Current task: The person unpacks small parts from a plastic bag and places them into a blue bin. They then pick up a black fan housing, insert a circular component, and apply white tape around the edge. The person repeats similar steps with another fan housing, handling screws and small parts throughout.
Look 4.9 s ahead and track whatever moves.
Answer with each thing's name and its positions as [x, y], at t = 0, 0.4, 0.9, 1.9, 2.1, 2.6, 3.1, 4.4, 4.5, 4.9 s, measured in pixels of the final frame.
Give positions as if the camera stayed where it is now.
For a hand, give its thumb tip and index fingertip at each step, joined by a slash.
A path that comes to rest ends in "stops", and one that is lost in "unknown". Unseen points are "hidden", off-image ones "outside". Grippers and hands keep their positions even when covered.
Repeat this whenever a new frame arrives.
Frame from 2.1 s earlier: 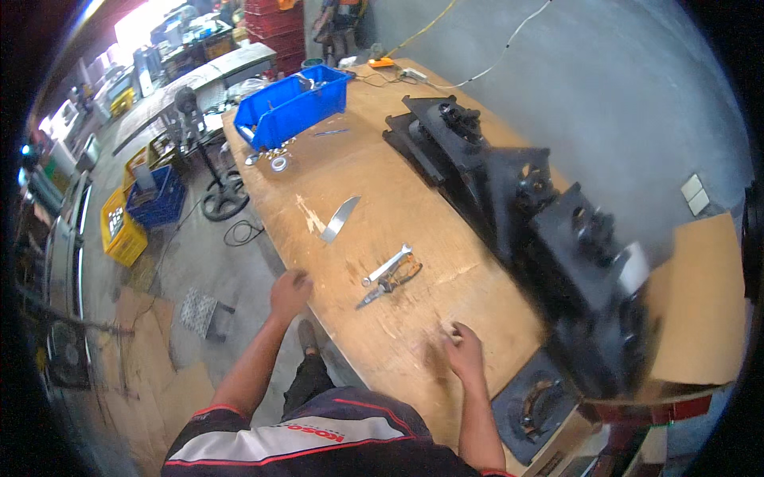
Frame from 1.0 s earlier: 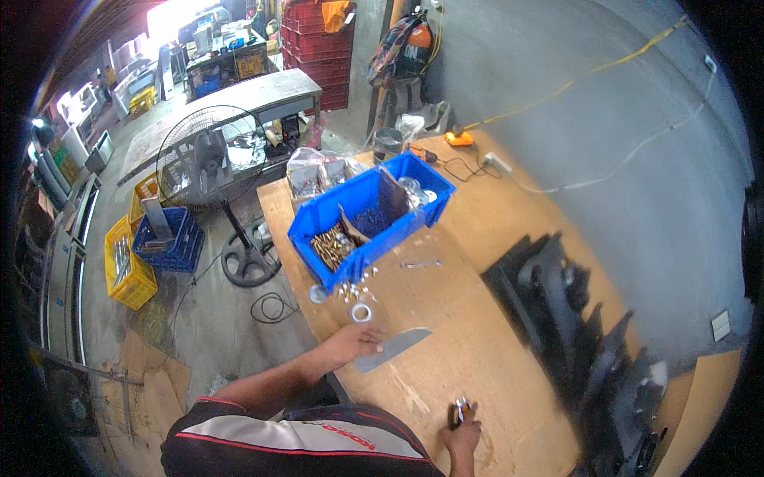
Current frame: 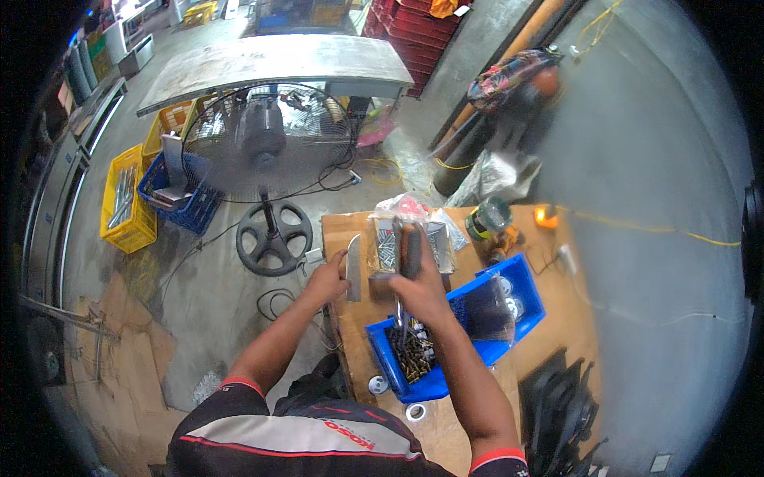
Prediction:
pliers and silver wrench: [407, 265] [351, 257] [358, 260] stops
black square fan housing: [566, 408] [566, 408] [566, 408] [577, 407] [573, 409] [584, 420] [484, 466] [469, 455] [469, 455] [480, 450]
left hand: [349, 283]/[343, 255] [333, 262]/[352, 266] [356, 273]/[355, 264] [453, 413]/[469, 401] [450, 411]/[463, 398] [452, 402]/[459, 391] [451, 348]/[452, 339] [452, 306]/[451, 306] [452, 310]/[452, 311] [434, 318]/[432, 313]
right hand: [392, 277]/[415, 225] [341, 266]/[364, 230] [358, 304]/[365, 276] [581, 431]/[588, 429] [583, 424]/[586, 425] [579, 433]/[582, 429] outside/[488, 476] [469, 440]/[483, 429] [473, 447]/[486, 435] [454, 467]/[467, 458]

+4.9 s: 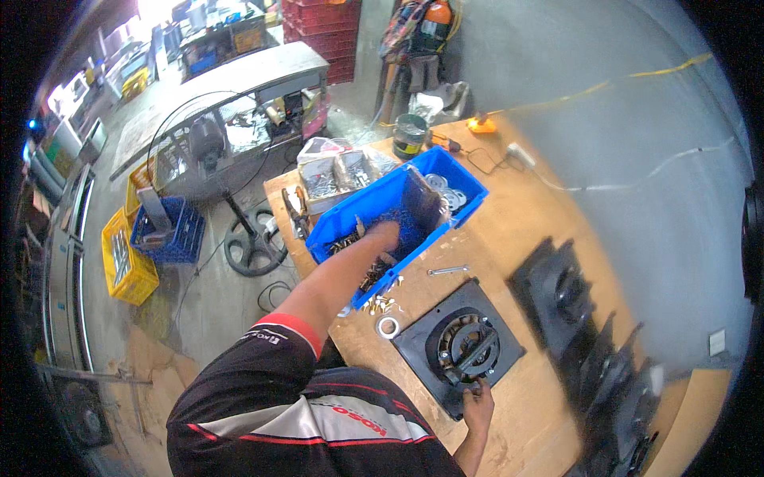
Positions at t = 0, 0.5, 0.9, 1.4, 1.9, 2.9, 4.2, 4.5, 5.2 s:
small clear plastic bag: hidden hidden [404, 217] [377, 165] [435, 263] [399, 334] [411, 308] [419, 321] outside
left hand: [391, 240]/[389, 239] [394, 227]/[385, 226] [401, 221]/[394, 220] [380, 173]/[383, 165] [426, 264]/[434, 257] [397, 324]/[410, 321] [398, 314]/[410, 311] [407, 334]/[419, 329] outside
right hand: [467, 392]/[480, 379] [464, 403]/[478, 393] [459, 399]/[475, 391] [456, 403]/[467, 396] [438, 285]/[447, 277] [410, 353]/[408, 353] [414, 425]/[423, 428] [435, 390]/[443, 392] outside

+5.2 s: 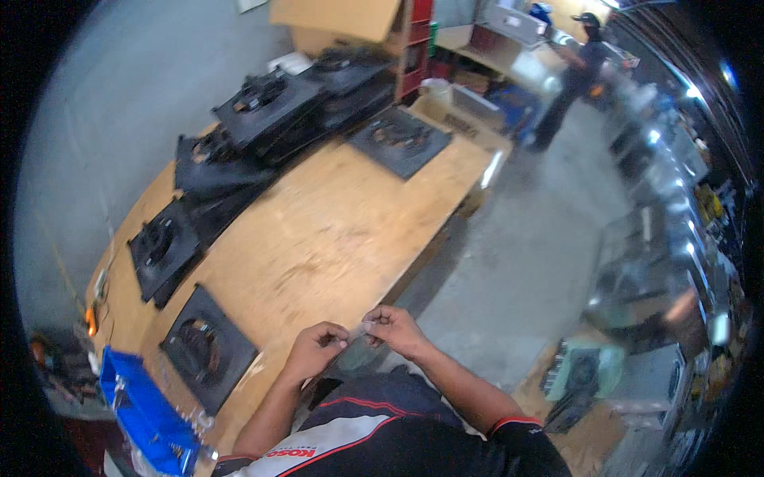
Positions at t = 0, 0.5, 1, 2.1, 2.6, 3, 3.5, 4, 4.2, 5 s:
small clear plastic bag: [357, 333] [493, 238] [496, 144] hidden hidden hidden hidden hidden hidden hidden
left hand: [344, 343]/[346, 336] [491, 237]/[490, 233] [486, 160]/[482, 159] [482, 169]/[476, 169] [472, 181]/[463, 173] [423, 293]/[410, 298] [379, 420]/[372, 426] [220, 436]/[216, 440] [223, 435]/[220, 438] [195, 419]/[185, 416]
right hand: [365, 326]/[361, 322] [494, 235]/[494, 238] [502, 129]/[507, 137] [475, 89]/[472, 88] [465, 137]/[458, 135] [391, 223]/[382, 224] [278, 349]/[268, 348] [257, 355]/[252, 344] [255, 360]/[251, 351] [192, 405]/[188, 399]

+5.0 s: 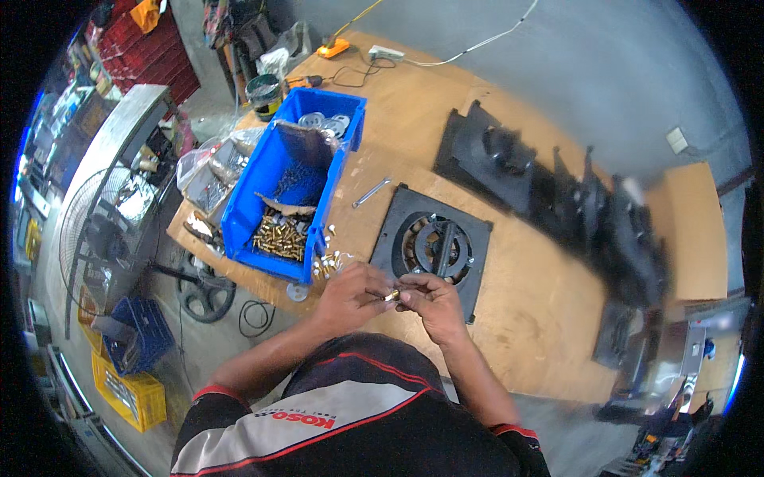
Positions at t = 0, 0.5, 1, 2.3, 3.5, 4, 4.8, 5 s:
small brass fitting: [392, 296] [408, 296] [430, 326] [461, 326] [430, 335] [419, 298] [450, 298] [451, 300]
round silver slotted disc: hidden hidden hidden hidden [434, 298] [442, 294] [453, 288] [454, 289]
left hand: [389, 307]/[386, 293] [401, 311]/[404, 302] [400, 300]/[402, 278] [337, 140]/[333, 131] [416, 298]/[430, 298] [415, 289]/[440, 288] [431, 292]/[458, 292] [435, 294]/[460, 292]
right hand: [401, 294]/[398, 280] [413, 300]/[406, 291] [433, 322]/[432, 318] [464, 322]/[464, 317] [425, 333]/[429, 327] [415, 296]/[420, 295] [443, 296]/[448, 294] [445, 300]/[452, 295]

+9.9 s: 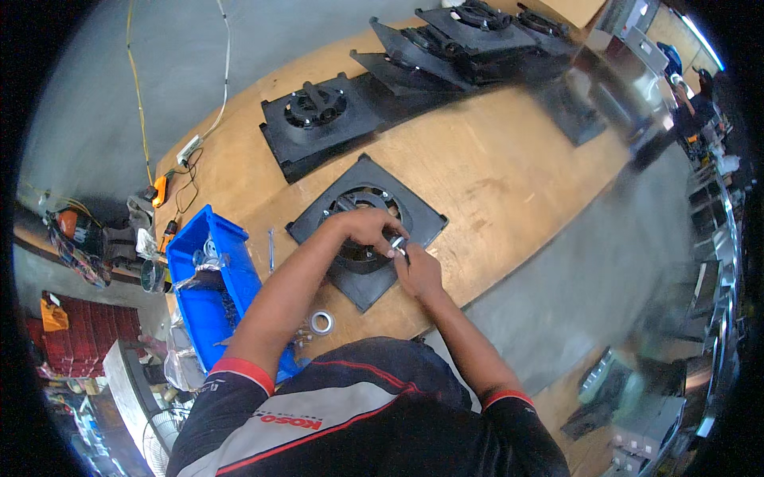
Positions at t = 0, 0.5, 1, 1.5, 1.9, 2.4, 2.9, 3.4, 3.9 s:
left hand: [387, 259]/[404, 237] [385, 261]/[403, 238] [386, 260]/[403, 237] [386, 261]/[404, 239] [388, 261]/[405, 238] [386, 261]/[405, 238] [389, 260]/[405, 238] [390, 262]/[406, 238] [332, 270]/[332, 244]
right hand: [398, 250]/[402, 254] [394, 255]/[400, 250] [397, 254]/[401, 256] [400, 250]/[403, 254] [409, 245]/[405, 262] [403, 256]/[407, 254] [399, 276]/[405, 278] [381, 320]/[384, 314] [337, 317]/[349, 316]

